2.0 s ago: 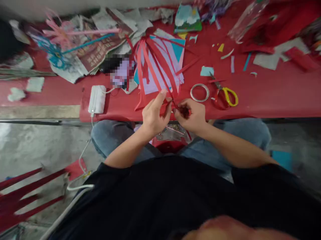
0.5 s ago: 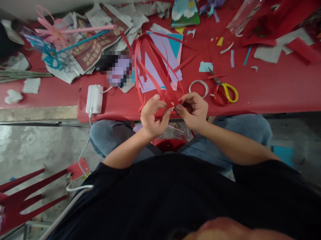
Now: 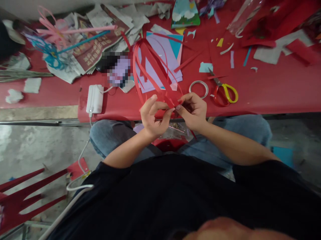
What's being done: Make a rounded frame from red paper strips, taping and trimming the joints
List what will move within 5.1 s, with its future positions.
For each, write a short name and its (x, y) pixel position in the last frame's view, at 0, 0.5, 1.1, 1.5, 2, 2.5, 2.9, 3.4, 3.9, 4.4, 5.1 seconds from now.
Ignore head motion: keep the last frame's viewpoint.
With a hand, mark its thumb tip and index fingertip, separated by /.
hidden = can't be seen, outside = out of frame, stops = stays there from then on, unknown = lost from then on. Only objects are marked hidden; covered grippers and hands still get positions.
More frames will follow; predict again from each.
red paper strip frame: (155, 72) (155, 73) (155, 77) (155, 78) (156, 81) (163, 82) (162, 75) (162, 83) (166, 82) (166, 84) (164, 87)
left hand: (173, 111)/(153, 98) (172, 111)/(151, 101) (173, 111)/(152, 99) (174, 112)/(158, 100) (173, 107)/(155, 94) (165, 99)/(148, 88) (163, 98)/(150, 90) (167, 98)/(156, 88) (175, 103)/(171, 92) (176, 107)/(176, 94) (172, 100)/(167, 90)
right hand: (173, 110)/(178, 104) (175, 111)/(178, 104) (174, 111)/(177, 106) (175, 113)/(177, 106) (172, 108)/(176, 105) (174, 94)/(179, 95) (176, 91)/(181, 92) (182, 84)/(187, 85) (170, 92)/(174, 96) (173, 92)/(179, 98) (178, 86)/(184, 92)

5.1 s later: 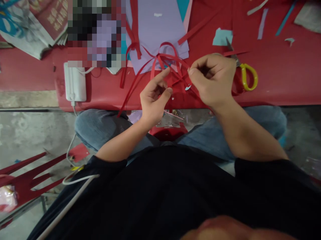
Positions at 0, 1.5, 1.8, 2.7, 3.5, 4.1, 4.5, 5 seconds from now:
left hand: (173, 87)/(167, 72) (175, 94)/(173, 76) (176, 94)/(175, 76) (177, 89)/(169, 76) (178, 92)/(173, 78) (175, 84)/(165, 80) (175, 84)/(168, 95) (173, 82)/(171, 79)
right hand: (182, 66)/(190, 76) (171, 93)/(180, 93) (176, 94)/(180, 94) (173, 96)/(182, 93) (172, 95)/(180, 96) (171, 98)/(182, 97) (182, 91)/(187, 94) (236, 80)/(248, 67)

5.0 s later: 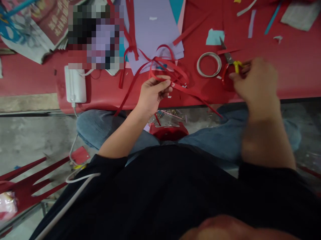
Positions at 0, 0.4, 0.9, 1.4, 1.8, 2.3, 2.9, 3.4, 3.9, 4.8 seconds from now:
red paper strip frame: (164, 71) (165, 67) (159, 66) (156, 64) (156, 66) (157, 66) (159, 66) (160, 65) (160, 64) (164, 67)
scissors with red and yellow handles: (233, 65) (244, 60) (215, 78) (190, 99) (185, 97) (185, 96) (186, 93) (186, 93) (188, 91) (246, 59)
left hand: (170, 80)/(168, 78) (171, 77)/(164, 77) (166, 67)/(161, 72) (165, 52)/(165, 57) (168, 55)/(170, 61) (171, 59)/(171, 65) (175, 62)/(171, 67) (175, 63)/(172, 67) (174, 62)/(170, 66) (165, 76)/(163, 73)
right hand: (230, 77)/(241, 64) (236, 60)/(255, 46) (214, 87)/(207, 76) (181, 99)/(184, 100) (176, 96)/(179, 98) (175, 96)/(177, 98) (177, 93)/(180, 99) (176, 92)/(180, 98) (178, 91)/(181, 95) (255, 50)/(239, 57)

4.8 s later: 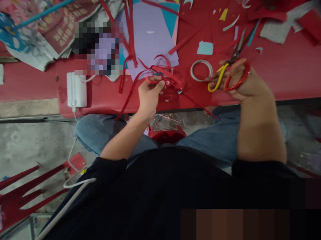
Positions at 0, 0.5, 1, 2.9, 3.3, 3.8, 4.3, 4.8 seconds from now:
red paper strip frame: (161, 73) (161, 74) (162, 73) (160, 75) (161, 75) (160, 64) (153, 56) (151, 53)
scissors with red and yellow handles: (232, 67) (239, 65) (243, 65) (233, 65) stops
right hand: (238, 59)/(227, 65) (273, 34)/(232, 61) (245, 48)/(242, 66) (260, 55)/(262, 45) (187, 97)/(188, 92) (178, 98)/(181, 97) (169, 84)/(175, 92) (166, 86)/(173, 95)

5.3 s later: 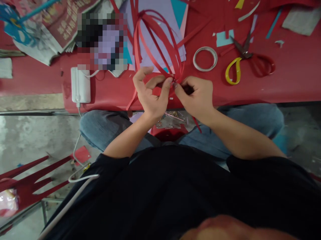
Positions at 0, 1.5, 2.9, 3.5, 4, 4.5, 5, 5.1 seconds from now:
red paper strip frame: (157, 47) (164, 45) (160, 38) (158, 36) (157, 38) (156, 35) (155, 32) (157, 35)
right hand: (171, 84)/(180, 94) (172, 89)/(176, 90) (173, 84)/(179, 91) (174, 83)/(178, 90) (174, 82)/(177, 90) (175, 79)/(176, 89) (174, 80)/(176, 90) (171, 81)/(174, 90)

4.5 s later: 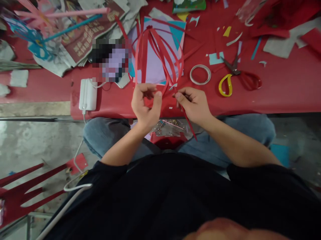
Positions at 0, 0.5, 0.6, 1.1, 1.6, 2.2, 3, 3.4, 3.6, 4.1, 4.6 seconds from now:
red paper strip frame: (158, 60) (157, 57) (159, 58) (161, 70) (154, 73) stops
white tape roll: (200, 75) (200, 75) (200, 75) (200, 75) (200, 75) (188, 79) (183, 84) (181, 88) (180, 88) (183, 88) (185, 87)
left hand: (160, 93)/(154, 88) (160, 89)/(157, 81) (162, 91)/(161, 86) (162, 91)/(160, 85) (157, 92)/(158, 83) (167, 98)/(170, 91) (171, 107)/(173, 87) (172, 102)/(171, 92) (172, 102)/(168, 95) (173, 102)/(172, 92) (177, 106)/(173, 85)
right hand: (174, 92)/(175, 100) (173, 93)/(174, 100) (171, 94)/(173, 100) (172, 90)/(176, 96) (210, 83)/(207, 77) (190, 89)/(190, 88) (181, 101)/(179, 100) (178, 107)/(177, 104) (178, 107)/(176, 105) (177, 105)/(180, 104) (177, 103)/(183, 103)

